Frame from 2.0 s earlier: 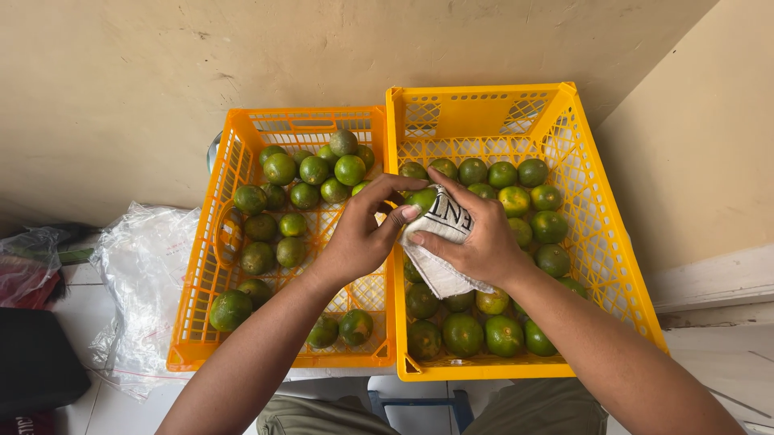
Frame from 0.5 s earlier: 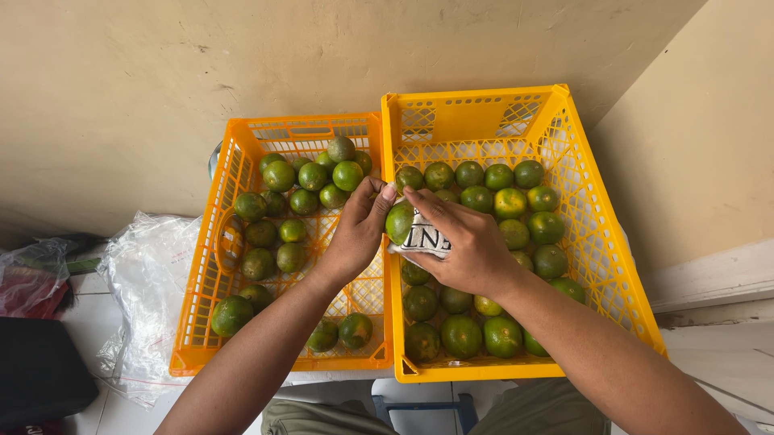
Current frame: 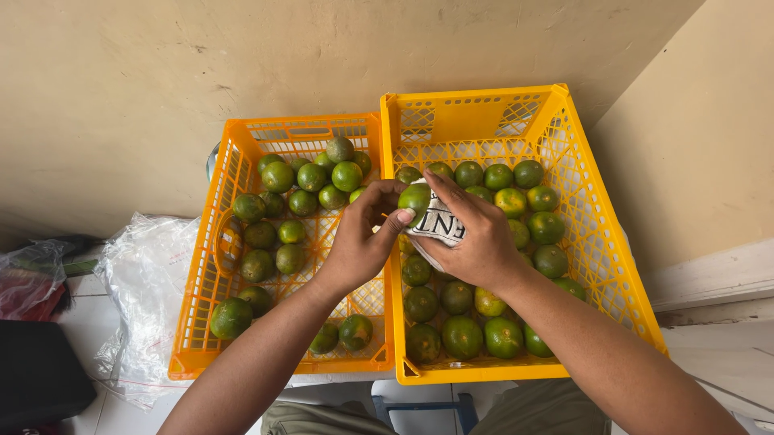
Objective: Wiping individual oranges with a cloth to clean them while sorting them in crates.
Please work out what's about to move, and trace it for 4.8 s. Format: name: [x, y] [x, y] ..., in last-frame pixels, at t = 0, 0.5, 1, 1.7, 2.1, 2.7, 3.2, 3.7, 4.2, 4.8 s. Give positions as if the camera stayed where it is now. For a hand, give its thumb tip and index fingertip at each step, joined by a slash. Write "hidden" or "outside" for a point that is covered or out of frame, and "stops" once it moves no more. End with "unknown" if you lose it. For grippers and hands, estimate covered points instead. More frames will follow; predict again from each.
white cloth with black lettering: [438, 226] [433, 235] [436, 225] [438, 231] [435, 228] [444, 222] [442, 224] [444, 223] [411, 202] [377, 235]
green orange: [415, 202] [409, 216] [413, 203] [414, 200] [407, 211] [406, 203] [398, 213] [375, 167] [308, 143] [321, 153]
left hand: [412, 209]/[409, 192] [397, 197]/[405, 199] [412, 208]/[408, 197] [409, 210]/[423, 177] [384, 189]/[408, 188] [384, 185]/[407, 189] [382, 176]/[409, 211] [342, 170]/[382, 167] [296, 147]/[285, 141] [325, 152]/[297, 141]
right hand: [411, 230]/[419, 169] [410, 245]/[420, 177] [410, 232]/[421, 171] [414, 231]/[426, 170] [408, 235]/[413, 173] [412, 224]/[425, 180] [417, 223]/[418, 188] [435, 210]/[470, 181] [420, 209]/[424, 163] [388, 265]/[373, 250]

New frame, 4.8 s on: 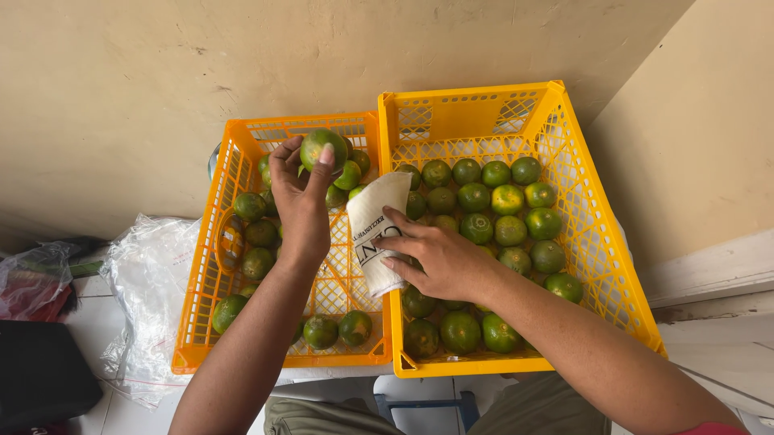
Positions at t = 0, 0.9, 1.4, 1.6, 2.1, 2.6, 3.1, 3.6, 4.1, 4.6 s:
white cloth with black lettering: [379, 232] [390, 283] stops
green orange: [323, 151] [358, 175] [386, 191] [399, 199] [424, 193] [435, 141] [412, 146] [409, 154] [410, 152] [403, 154]
left hand: [327, 149]/[300, 139] [357, 164]/[352, 151] [394, 185]/[385, 163] [400, 194]/[392, 172] [419, 200]/[409, 181] [413, 177]/[401, 138] [414, 196]/[398, 146] [407, 193]/[395, 151] [403, 191]/[398, 146] [381, 154]/[374, 132]
right hand: [389, 260]/[375, 246] [407, 256]/[397, 242] [420, 212]/[422, 173] [410, 216]/[412, 174] [427, 199]/[429, 171] [433, 143]/[448, 126] [410, 145]/[419, 134] [408, 148]/[414, 142] [410, 145]/[415, 136] [398, 129]/[398, 119]

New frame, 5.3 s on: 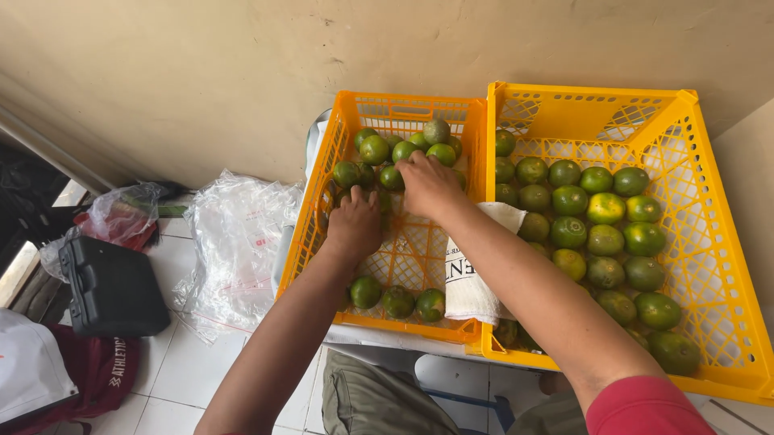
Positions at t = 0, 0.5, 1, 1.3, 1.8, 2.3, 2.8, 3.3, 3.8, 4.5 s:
white cloth with black lettering: [472, 268] [472, 268] [472, 268] [472, 268] [472, 268] [472, 268] [472, 268] [493, 263] [586, 176] [532, 199]
green orange with a yellow patch: hidden hidden [410, 211] [416, 241] [411, 224] [391, 191] [386, 182] [407, 174] [540, 151] [527, 173]
left hand: [384, 233]/[369, 204] [391, 223]/[382, 191] [391, 222]/[384, 195] [401, 244]/[397, 214] [415, 252]/[404, 211] [411, 205]/[389, 175] [413, 184]/[381, 171] [411, 179]/[405, 162] [525, 143]/[540, 132] [523, 166]/[530, 152]
right hand: [408, 192]/[400, 169] [422, 208]/[414, 177] [429, 207]/[409, 175] [431, 225]/[419, 213] [426, 229]/[423, 212] [406, 204]/[391, 179] [432, 135]/[414, 113] [499, 242]/[513, 236] [627, 144]/[631, 161] [549, 188]/[556, 156]

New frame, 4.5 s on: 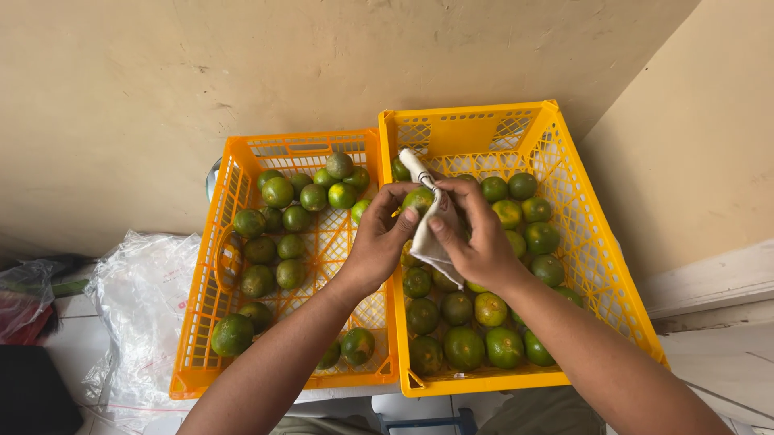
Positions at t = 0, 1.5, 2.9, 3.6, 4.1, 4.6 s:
white cloth with black lettering: [431, 227] [437, 226] [448, 228] [448, 234] [450, 232] [444, 234]
left hand: [410, 199]/[418, 183] [404, 202]/[413, 189] [405, 205]/[412, 183] [415, 207]/[423, 182] [422, 212]/[425, 183] [405, 205]/[411, 183]
right hand: [433, 220]/[434, 189] [433, 220]/[424, 190] [450, 203]/[442, 188] [450, 204]/[441, 191] [456, 199]/[445, 184] [439, 211]/[435, 178]

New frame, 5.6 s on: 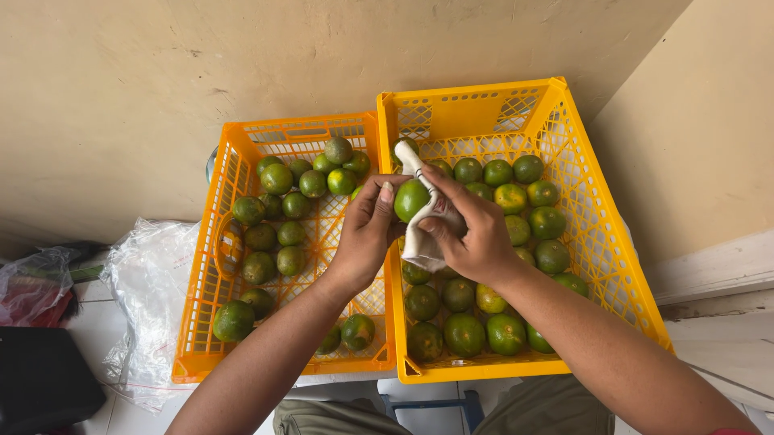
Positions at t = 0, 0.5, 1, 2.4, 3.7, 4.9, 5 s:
white cloth with black lettering: [426, 217] [429, 219] [430, 221] [431, 215] [427, 209] [432, 236] [434, 219]
left hand: [385, 191]/[407, 179] [386, 194]/[406, 188] [401, 200]/[406, 199] [390, 193]/[400, 172] [396, 191]/[406, 170] [410, 198]/[404, 166] [405, 194]/[403, 164]
right hand: [422, 222]/[425, 169] [413, 228]/[421, 177] [422, 217]/[424, 179] [419, 222]/[420, 174] [420, 215]/[421, 178] [430, 206]/[430, 162] [424, 210]/[428, 168]

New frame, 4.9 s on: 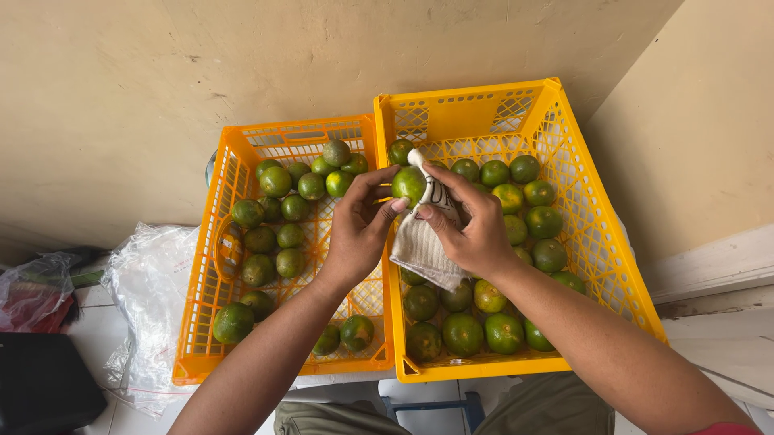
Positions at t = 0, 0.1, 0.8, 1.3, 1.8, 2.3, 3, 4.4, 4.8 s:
white cloth with black lettering: [426, 236] [428, 219] [428, 218] [430, 239] [424, 218] [419, 229] [429, 234] [418, 230] [426, 233]
green orange with a yellow patch: [409, 185] [406, 185] [405, 190] [412, 193] [404, 189] [402, 197] [406, 196] [397, 210] [403, 191]
left hand: [405, 198]/[398, 167] [400, 195]/[397, 164] [397, 198]/[399, 172] [410, 212]/[411, 175] [398, 200]/[397, 168] [392, 195]/[402, 176] [400, 202]/[399, 166] [380, 187]/[387, 195] [398, 202]/[401, 173]
right hand: [424, 205]/[423, 163] [418, 210]/[421, 168] [418, 212]/[417, 175] [431, 201]/[422, 164] [416, 213]/[417, 177] [416, 216]/[416, 181] [438, 199]/[427, 180] [401, 228]/[396, 184] [430, 198]/[421, 176]

